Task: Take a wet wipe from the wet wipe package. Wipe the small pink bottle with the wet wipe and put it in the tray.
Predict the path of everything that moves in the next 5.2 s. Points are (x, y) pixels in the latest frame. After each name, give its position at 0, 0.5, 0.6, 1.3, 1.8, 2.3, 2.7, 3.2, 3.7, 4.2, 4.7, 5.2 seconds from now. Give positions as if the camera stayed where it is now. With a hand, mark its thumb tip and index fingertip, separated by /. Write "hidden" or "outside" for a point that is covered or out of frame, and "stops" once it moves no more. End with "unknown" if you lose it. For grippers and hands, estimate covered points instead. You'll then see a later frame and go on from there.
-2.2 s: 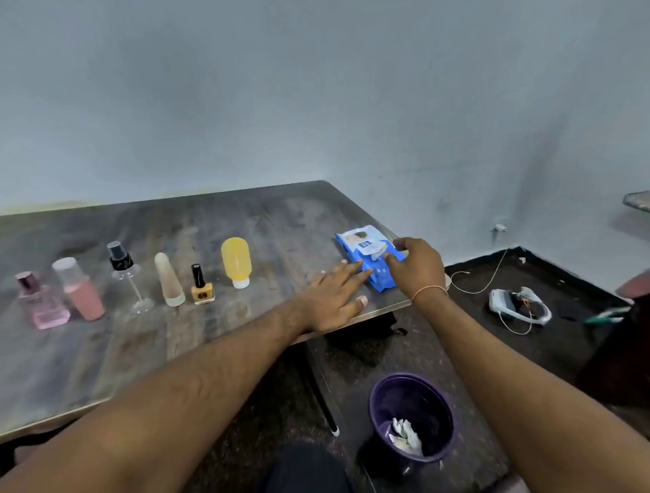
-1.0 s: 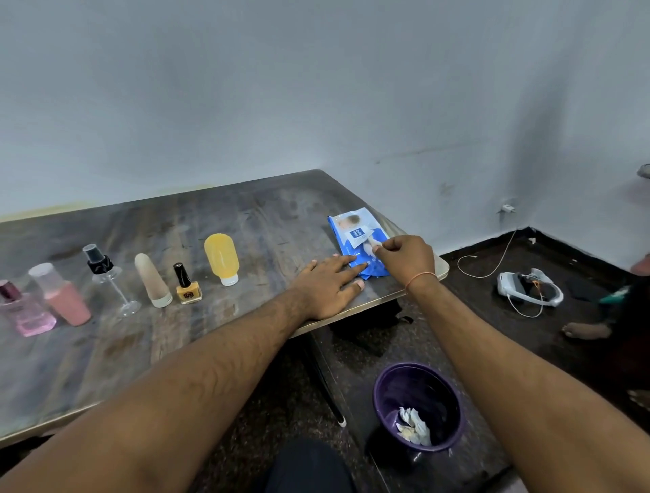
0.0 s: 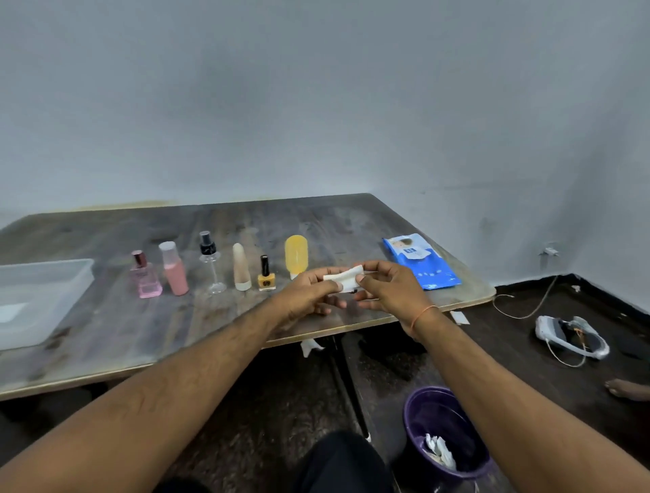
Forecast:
white wet wipe: (345, 278) (229, 301) (219, 306) (215, 300) (214, 302) (213, 302) (220, 297) (231, 291) (199, 296) (200, 302) (203, 306) (207, 301)
small pink glass bottle: (146, 276) (146, 276) (146, 276) (146, 276) (146, 276) (144, 278) (181, 305) (199, 308) stops
left hand: (341, 286)/(350, 275) (223, 290)/(229, 298) (212, 301)/(218, 303) (164, 284)/(166, 278) (135, 270)/(133, 261) (135, 272)/(138, 271) (172, 296)/(174, 295) (188, 300)/(185, 276) (185, 299)/(190, 288) (188, 301)/(193, 292) (186, 301)/(188, 291) (186, 301)/(189, 290)
right hand: (359, 279)/(357, 271) (245, 300)/(238, 287) (234, 306)/(229, 294) (221, 295)/(216, 297) (221, 295)/(214, 294) (220, 295)/(213, 296) (225, 292)/(219, 291) (233, 286)/(233, 283) (207, 302)/(198, 292) (205, 308)/(201, 304) (206, 313)/(199, 309) (213, 310)/(201, 309)

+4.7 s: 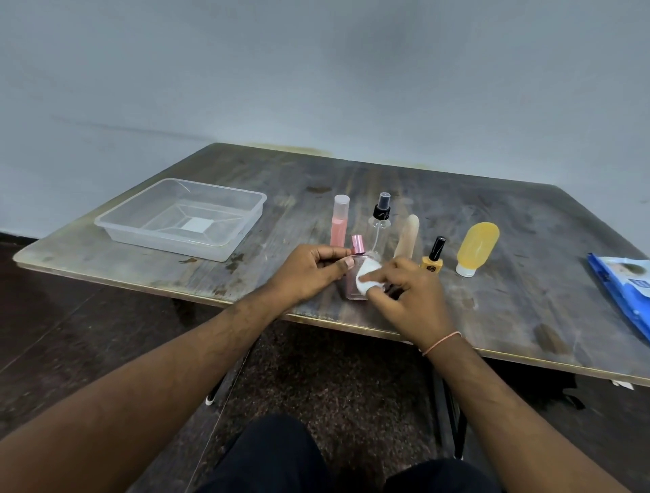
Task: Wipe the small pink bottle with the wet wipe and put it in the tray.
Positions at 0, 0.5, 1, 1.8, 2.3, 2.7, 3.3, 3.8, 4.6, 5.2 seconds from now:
white wet wipe: (369, 275) (373, 271) (364, 290) (377, 270) (378, 273) (377, 264) (370, 270) (366, 276) (355, 282) (362, 279)
left hand: (348, 263)/(350, 253) (348, 263)/(350, 251) (350, 263)/(354, 251) (347, 259)/(356, 244) (347, 268)/(357, 246) (357, 274)/(365, 247) (356, 294)/(364, 259) (346, 250)/(358, 249) (349, 248)/(360, 260) (349, 247)/(362, 256)
right hand: (370, 284)/(364, 277) (376, 283)/(366, 278) (366, 296)/(356, 295) (375, 276)/(373, 272) (369, 280)/(373, 271) (374, 275)/(373, 263) (373, 281)/(367, 267) (370, 284)/(363, 275) (360, 294)/(349, 285) (365, 288)/(358, 283)

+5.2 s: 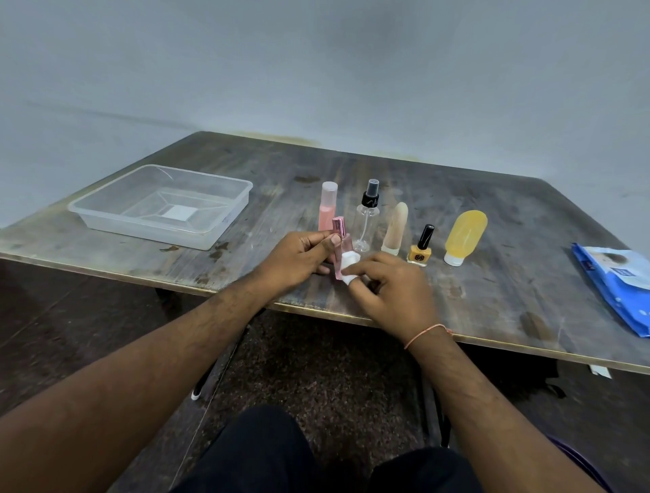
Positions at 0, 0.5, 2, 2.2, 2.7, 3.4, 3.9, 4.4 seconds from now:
white wet wipe: (349, 266) (360, 242) (357, 261) (365, 246) (359, 248) (357, 246) (352, 266) (349, 261)
left hand: (337, 234)/(349, 243) (340, 241)/(353, 230) (335, 239)/(344, 238) (337, 240)/(346, 236) (344, 254)/(349, 243) (350, 289)/(353, 227) (349, 290)/(354, 227) (353, 291)/(356, 235)
right hand: (352, 275)/(346, 271) (366, 261)/(357, 239) (361, 270)/(355, 268) (365, 258)/(361, 247) (360, 265)/(359, 243) (361, 266)/(357, 241) (357, 275)/(349, 262) (356, 274)/(345, 260)

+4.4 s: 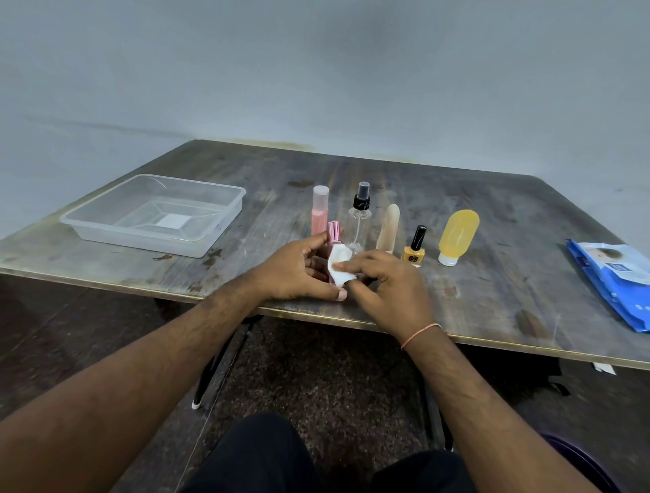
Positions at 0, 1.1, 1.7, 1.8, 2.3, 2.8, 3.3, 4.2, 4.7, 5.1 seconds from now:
white wet wipe: (341, 264) (347, 262) (342, 276) (345, 268) (341, 280) (353, 253) (341, 279) (320, 278) stops
small pink glass bottle: (334, 248) (332, 262) (339, 255) (338, 254) (339, 253) (339, 260) (334, 252) (311, 235) (239, 199) (181, 182)
left hand: (346, 295)/(348, 238) (330, 252)/(342, 250) (328, 255)/(341, 248) (328, 255)/(342, 247) (328, 255)/(343, 249) (329, 257)/(340, 247) (327, 251)/(336, 242) (309, 234)/(307, 217) (241, 206)/(235, 182) (189, 188)/(180, 169)
right hand: (349, 277)/(338, 263) (350, 269)/(344, 257) (347, 283)/(343, 283) (348, 278)/(342, 272) (346, 286)/(344, 288) (358, 269)/(353, 253) (343, 285)/(342, 284) (336, 254)/(337, 240) (236, 215)/(245, 189) (176, 191)/(181, 171)

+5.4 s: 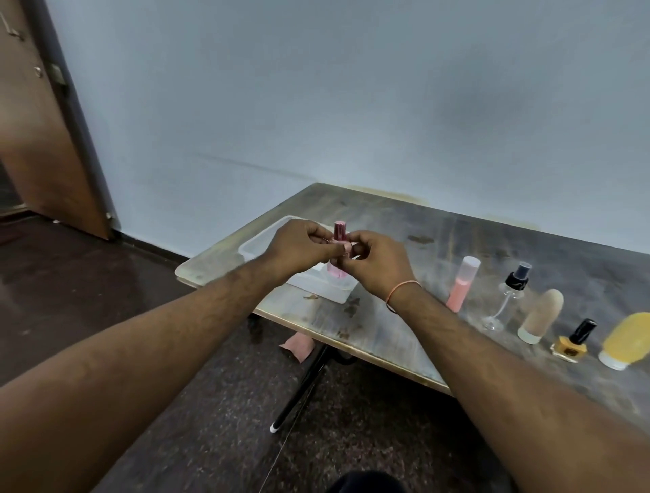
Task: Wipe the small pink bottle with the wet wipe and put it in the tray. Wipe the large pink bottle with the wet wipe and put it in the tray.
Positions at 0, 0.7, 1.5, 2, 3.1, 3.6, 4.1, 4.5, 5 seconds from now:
white wet wipe: (494, 364) (494, 364) (494, 364) (487, 362) (493, 328) (501, 326) (507, 324) (521, 322) (510, 323)
small pink glass bottle: (339, 251) (339, 278) stops
large pink bottle with white cap: (462, 285) (462, 285) (462, 285) (462, 285) (462, 285) (457, 284) (457, 282) (463, 309) (471, 312)
left hand: (348, 249)/(334, 242) (326, 273)/(329, 263) (357, 310)/(375, 282) (462, 365)/(468, 342) (453, 293)/(452, 297) (447, 298)/(454, 270) (451, 294)/(450, 278) (454, 323)/(460, 294) (461, 329)/(467, 274)
right hand: (334, 260)/(339, 244) (333, 270)/(342, 262) (369, 305)/(377, 271) (477, 369)/(477, 339) (480, 335)/(485, 312) (483, 333)/(490, 311) (487, 330)/(496, 312) (501, 323)/(507, 312) (492, 327)/(495, 320)

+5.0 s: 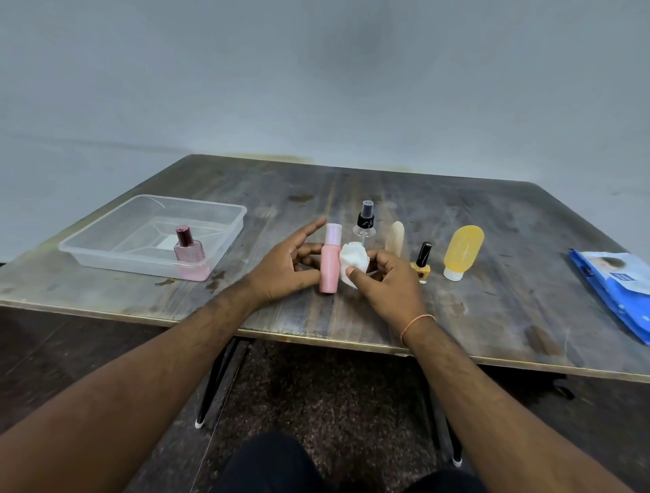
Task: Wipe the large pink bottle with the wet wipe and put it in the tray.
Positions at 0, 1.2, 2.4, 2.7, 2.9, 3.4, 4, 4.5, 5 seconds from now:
white wet wipe: (353, 261) (338, 262) (356, 250) (338, 258) (327, 290) (331, 274) (330, 278) (338, 260) (341, 262)
left hand: (322, 278)/(324, 223) (338, 307)/(332, 230) (326, 303)/(332, 231) (340, 308)/(340, 230) (338, 304)/(342, 229) (334, 307)/(343, 231) (334, 306)/(339, 232) (332, 305)/(335, 232) (332, 302)/(334, 229)
right hand: (349, 269)/(352, 262) (344, 275)/(338, 265) (364, 260)/(358, 251) (351, 268)/(344, 257) (336, 288)/(330, 284) (343, 276)/(332, 267) (343, 278)/(330, 268) (354, 268)/(340, 253) (353, 267)/(341, 256)

